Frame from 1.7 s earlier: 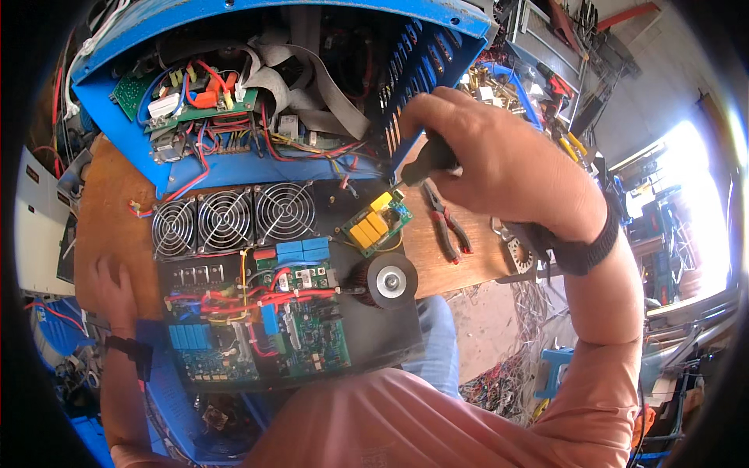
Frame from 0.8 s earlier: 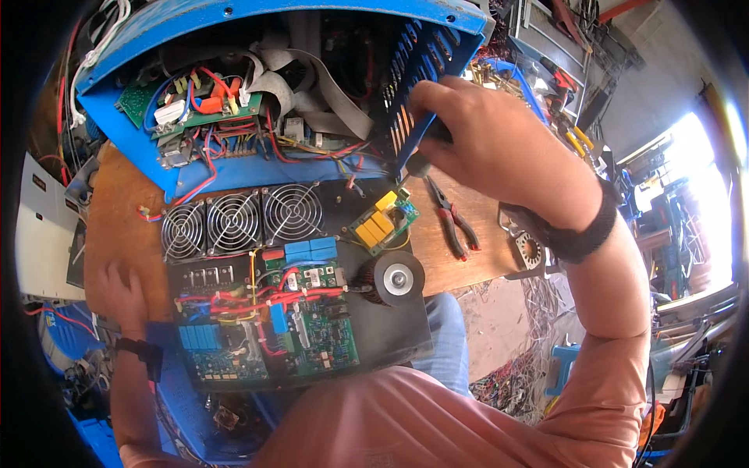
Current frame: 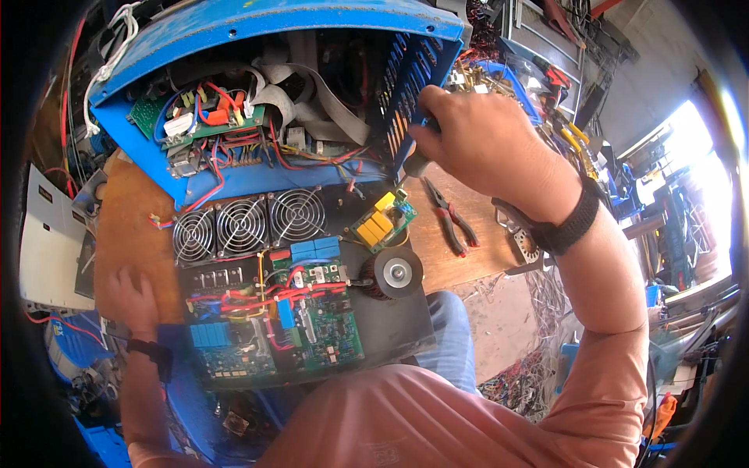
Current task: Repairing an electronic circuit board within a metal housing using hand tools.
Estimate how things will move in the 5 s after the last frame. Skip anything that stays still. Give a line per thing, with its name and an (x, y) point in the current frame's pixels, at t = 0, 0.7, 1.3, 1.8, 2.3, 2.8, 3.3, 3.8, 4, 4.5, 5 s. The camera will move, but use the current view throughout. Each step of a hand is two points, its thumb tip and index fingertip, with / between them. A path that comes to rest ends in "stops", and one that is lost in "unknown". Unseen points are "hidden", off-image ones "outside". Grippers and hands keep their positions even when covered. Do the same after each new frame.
green-handled screwdriver: (418, 159) (407, 171) (427, 150) hidden hidden hidden hidden (512, 192) (475, 200) (494, 223) (494, 223)
small circuit board with yellow capacitors: (383, 221) (383, 221) (383, 221) (383, 221) (372, 216) (365, 211) (371, 213) (373, 194) (396, 183) (471, 190) (482, 189)
left hand: (139, 276)/(126, 266) (153, 273)/(137, 266) (141, 266)/(128, 262) (298, 206)/(275, 199) (380, 219)/(367, 186) (370, 225)/(337, 210) (368, 229)/(341, 215) (362, 207)/(346, 174) (376, 204)/(365, 163) (461, 213)/(477, 199) (449, 196)/(469, 171)
right hand: (424, 142)/(432, 115) (441, 151)/(435, 114) (410, 149)/(421, 118) (414, 139)/(424, 109) (403, 137)/(405, 113) (402, 138)/(407, 114) (480, 162)/(483, 146) (489, 196)/(498, 185) (461, 215)/(471, 206) (479, 168)/(456, 154) (465, 200)/(453, 191)

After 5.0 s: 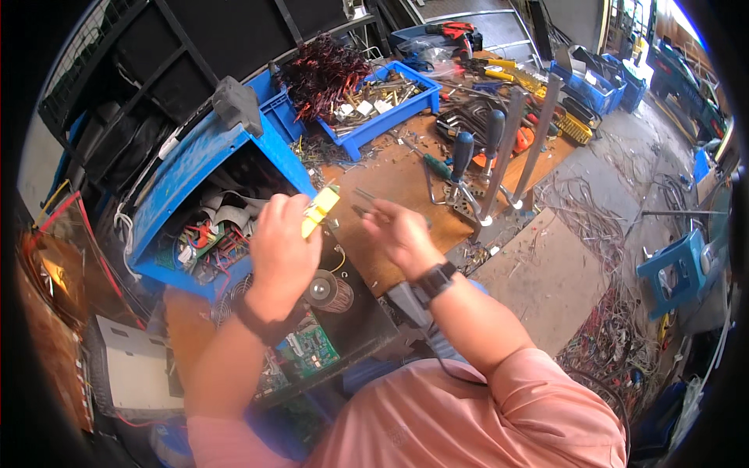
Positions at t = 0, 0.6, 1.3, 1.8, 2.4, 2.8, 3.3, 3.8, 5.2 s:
small circuit board with yellow capacitors: (318, 211) (264, 291) (293, 305) (292, 320) (297, 319) (296, 317) (297, 315) (296, 318) (298, 324)
left hand: (313, 226)/(306, 205) (263, 313)/(263, 303) (313, 324)/(283, 293) (312, 340)/(279, 305) (313, 342)/(279, 310) (313, 336)/(279, 308) (315, 334)/(287, 305) (314, 337)/(284, 306) (316, 342)/(279, 313)
right hand: (382, 206)/(374, 204) (327, 118)/(326, 85) (317, 296)/(317, 288) (321, 297)/(315, 300) (324, 299)/(315, 299) (323, 301)/(320, 286) (330, 324)/(309, 298) (328, 329)/(308, 308) (331, 331)/(317, 316)

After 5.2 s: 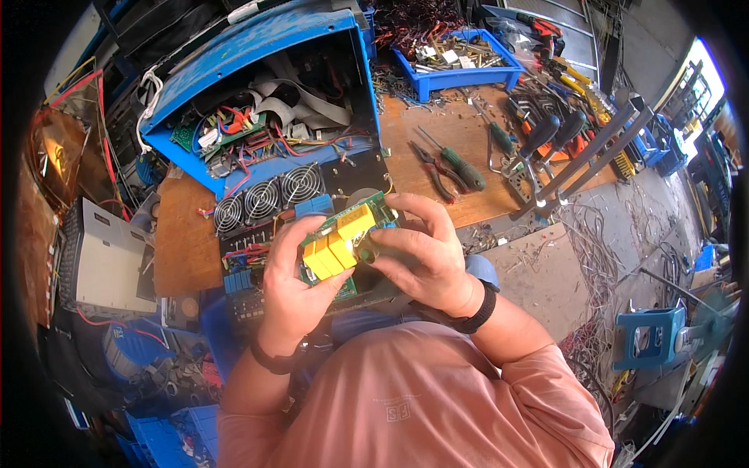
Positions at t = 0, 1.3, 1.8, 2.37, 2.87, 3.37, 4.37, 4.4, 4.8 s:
small circuit board with yellow capacitors: (346, 239) (343, 239) (340, 242) (357, 242) (356, 246) (365, 247) (367, 252) (367, 252) (361, 244)
left hand: (347, 268)/(318, 222) (344, 264)/(320, 232) (347, 259)/(321, 224) (331, 243)/(339, 233) (322, 247)/(341, 230) (327, 246)/(356, 224) (334, 255)/(359, 231) (334, 255)/(358, 230) (347, 265)/(343, 219)
right hand: (374, 259)/(374, 234) (381, 245)/(377, 235) (379, 243)/(380, 233) (378, 261)/(373, 213) (380, 265)/(376, 218) (384, 262)/(385, 223) (388, 263)/(388, 227) (388, 263)/(388, 227) (385, 269)/(383, 209)

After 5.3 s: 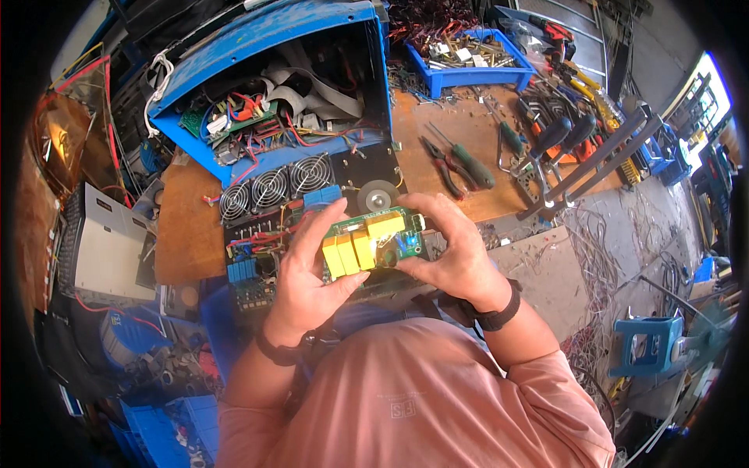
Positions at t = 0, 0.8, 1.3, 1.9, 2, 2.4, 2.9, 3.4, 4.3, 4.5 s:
small circuit board with yellow capacitors: (371, 243) (350, 285) (193, 308) hidden hidden hidden hidden hidden hidden hidden
left hand: (365, 274)/(343, 204) (347, 313)/(339, 252) (211, 321)/(178, 303) (312, 399)/(306, 405) (307, 395)/(301, 398) (275, 391)/(273, 393) (254, 340)/(260, 343) (221, 321)/(242, 317) (223, 312)/(242, 299) (224, 310)/(242, 297)
right hand: (400, 262)/(402, 201) (377, 295)/(363, 248) (388, 285)/(379, 239) (438, 243)/(437, 221) (435, 248)/(433, 228) (430, 261)/(432, 241) (437, 255)/(438, 235) (434, 254)/(437, 257) (425, 251)/(428, 268) (424, 251)/(429, 270)

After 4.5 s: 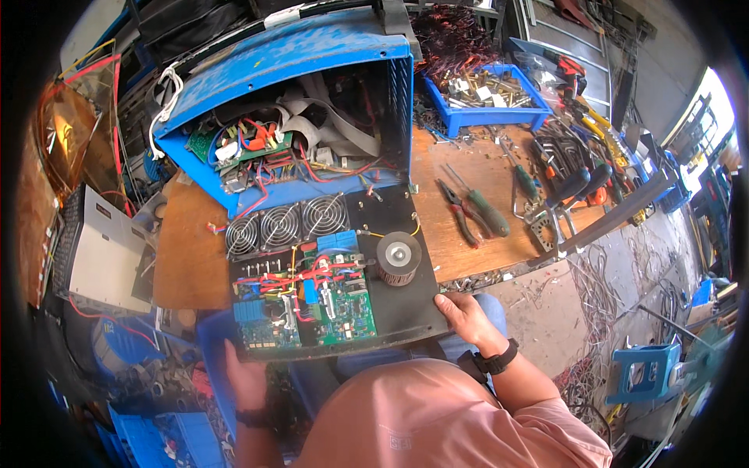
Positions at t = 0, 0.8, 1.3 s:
left hand: (227, 343)/(245, 329) (189, 323)/(188, 319) (196, 271)/(183, 263)
right hand: (436, 297)/(438, 314) (486, 258)/(495, 244) (493, 227)/(507, 222)

